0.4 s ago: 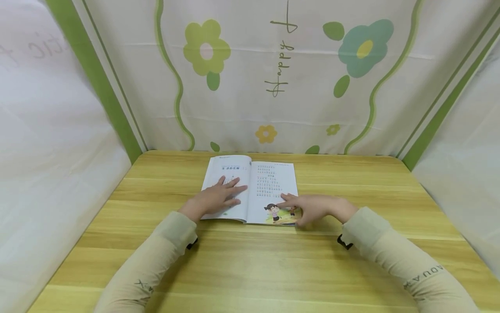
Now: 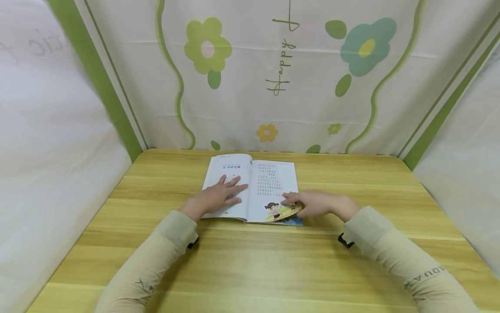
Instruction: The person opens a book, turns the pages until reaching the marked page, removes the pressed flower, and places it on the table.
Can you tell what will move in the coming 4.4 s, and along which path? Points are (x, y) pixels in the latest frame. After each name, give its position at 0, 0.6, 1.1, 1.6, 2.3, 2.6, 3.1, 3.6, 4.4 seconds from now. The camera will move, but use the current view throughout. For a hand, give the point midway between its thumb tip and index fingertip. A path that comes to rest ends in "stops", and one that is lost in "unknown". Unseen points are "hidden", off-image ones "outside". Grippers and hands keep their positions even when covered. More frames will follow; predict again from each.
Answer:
right hand: (292, 210) (296, 176) (279, 177) (264, 184) (251, 198) (248, 202) (245, 202) (245, 204) (272, 192)

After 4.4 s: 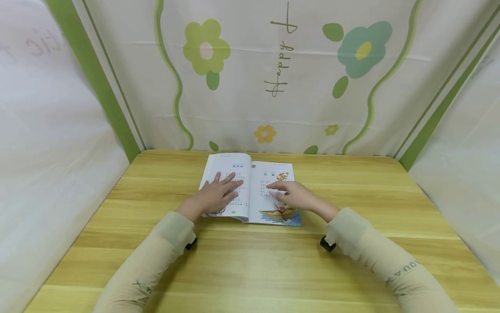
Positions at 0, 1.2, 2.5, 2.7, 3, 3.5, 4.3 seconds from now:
orange pressed flower: (283, 179) (279, 181) (273, 184) (273, 181) (276, 176) (290, 170) (318, 167)
right hand: (270, 193) (286, 196) (288, 195) (289, 194) (289, 191) (299, 184) (322, 186)

